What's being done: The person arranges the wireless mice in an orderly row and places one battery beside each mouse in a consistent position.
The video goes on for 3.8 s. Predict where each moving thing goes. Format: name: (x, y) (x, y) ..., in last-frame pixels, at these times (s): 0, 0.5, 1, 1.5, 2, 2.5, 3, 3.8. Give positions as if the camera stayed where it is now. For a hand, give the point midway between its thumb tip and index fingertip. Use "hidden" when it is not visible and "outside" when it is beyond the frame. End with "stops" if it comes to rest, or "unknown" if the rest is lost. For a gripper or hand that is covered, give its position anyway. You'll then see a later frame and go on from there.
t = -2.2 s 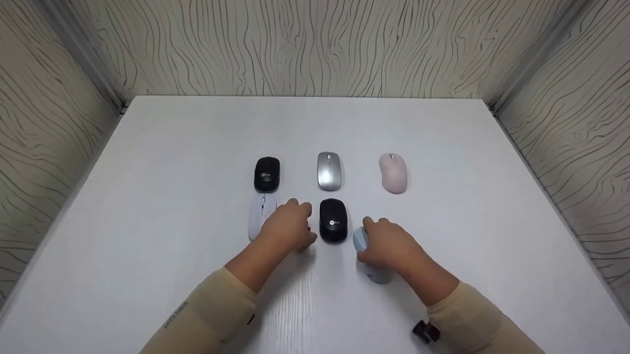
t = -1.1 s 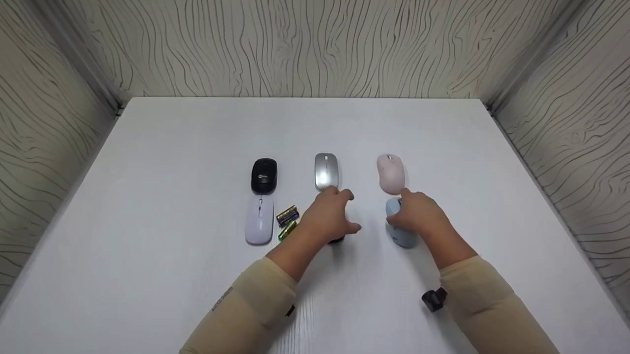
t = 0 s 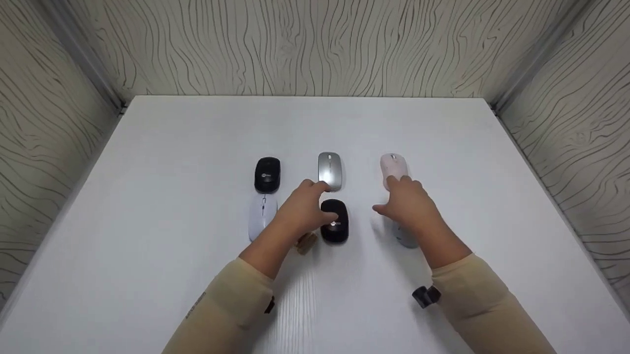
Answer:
red battery: hidden (304, 237) (304, 237) (300, 235) (297, 237) (299, 232) (304, 215) (290, 175)
left hand: (342, 212) (325, 208) (307, 209) (306, 220) (306, 222) (302, 220) (298, 216) (274, 170)
right hand: (390, 203) (350, 209) (324, 226) (311, 244) (310, 245) (311, 240) (312, 225) (298, 187)

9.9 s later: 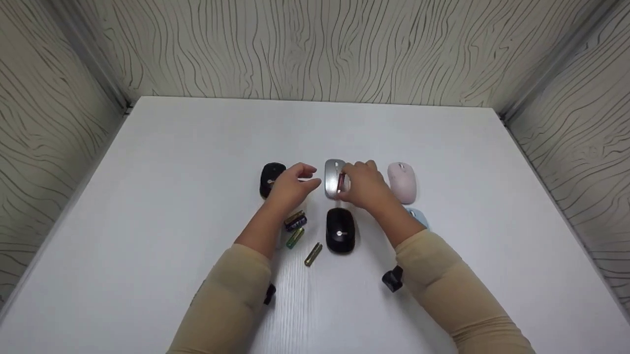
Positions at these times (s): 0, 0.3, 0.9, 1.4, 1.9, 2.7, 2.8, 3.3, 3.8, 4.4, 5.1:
left hand: (327, 184) (330, 180) (327, 181) (327, 184) (325, 184) (312, 192) (313, 197) (311, 215) (315, 218) stops
right hand: (346, 193) (358, 189) (361, 190) (356, 188) (360, 184) (350, 195) (347, 199) (343, 216) (329, 247) (324, 261) (316, 261)

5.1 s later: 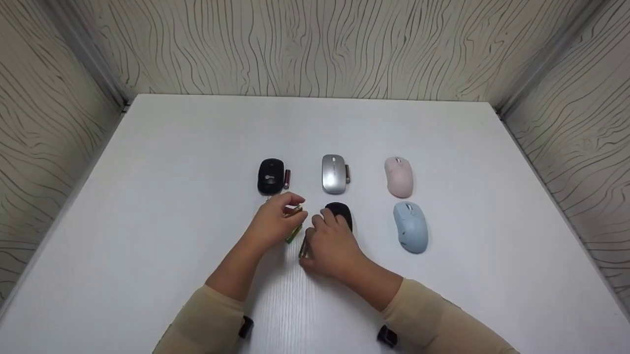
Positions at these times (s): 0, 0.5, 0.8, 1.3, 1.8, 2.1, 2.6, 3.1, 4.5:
olive gold battery: (304, 248) (304, 249) (307, 248) (318, 231) (356, 195) (387, 178) (417, 170) (415, 175) (416, 178)
left hand: (314, 216) (313, 217) (313, 217) (319, 214) (332, 198) (345, 192) (360, 191) (357, 194) (346, 194)
right hand: (315, 256) (317, 255) (318, 253) (327, 240) (361, 207) (392, 190) (421, 183) (419, 188) (423, 181)

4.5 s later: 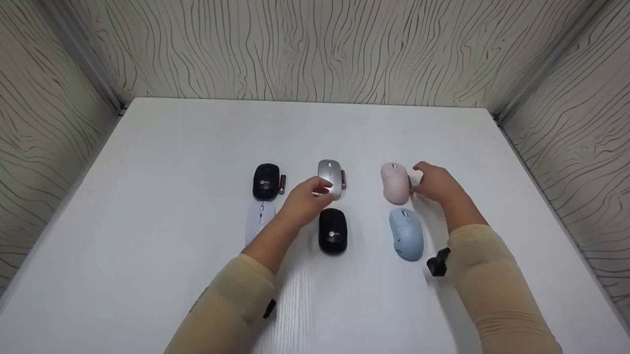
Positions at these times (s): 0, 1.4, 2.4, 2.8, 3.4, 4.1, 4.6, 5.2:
gold and black battery: hidden hidden hidden hidden hidden (293, 227) (279, 221) (276, 223)
green and gold battery: (288, 240) (288, 240) (313, 258) stops
left hand: (341, 200) (305, 232) (311, 250) (309, 251) (312, 246) (298, 236) (288, 231) (285, 232)
right hand: (420, 187) (370, 194) (364, 202) (363, 204) (360, 205) (341, 214) (325, 223) (321, 226)

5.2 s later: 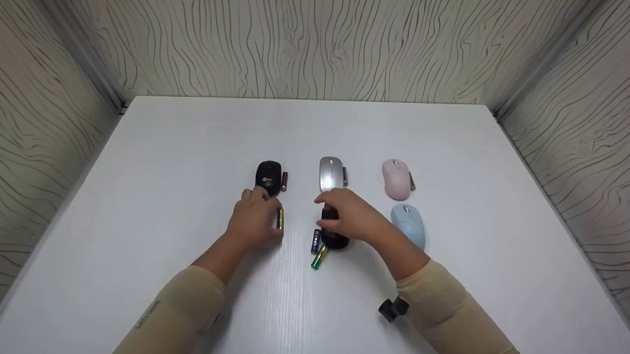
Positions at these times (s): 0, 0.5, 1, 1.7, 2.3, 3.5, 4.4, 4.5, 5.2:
dark blue battery: (316, 241) (316, 241) (316, 241) (316, 241) (316, 241) (315, 237) (336, 217) (340, 216) (354, 220)
left hand: (288, 228) (286, 230) (287, 230) (301, 227) (301, 224) (307, 225) (323, 214) (326, 214) (330, 216)
right hand: (324, 222) (324, 223) (324, 225) (324, 228) (324, 239) (321, 243) (341, 226) (345, 224) (361, 229)

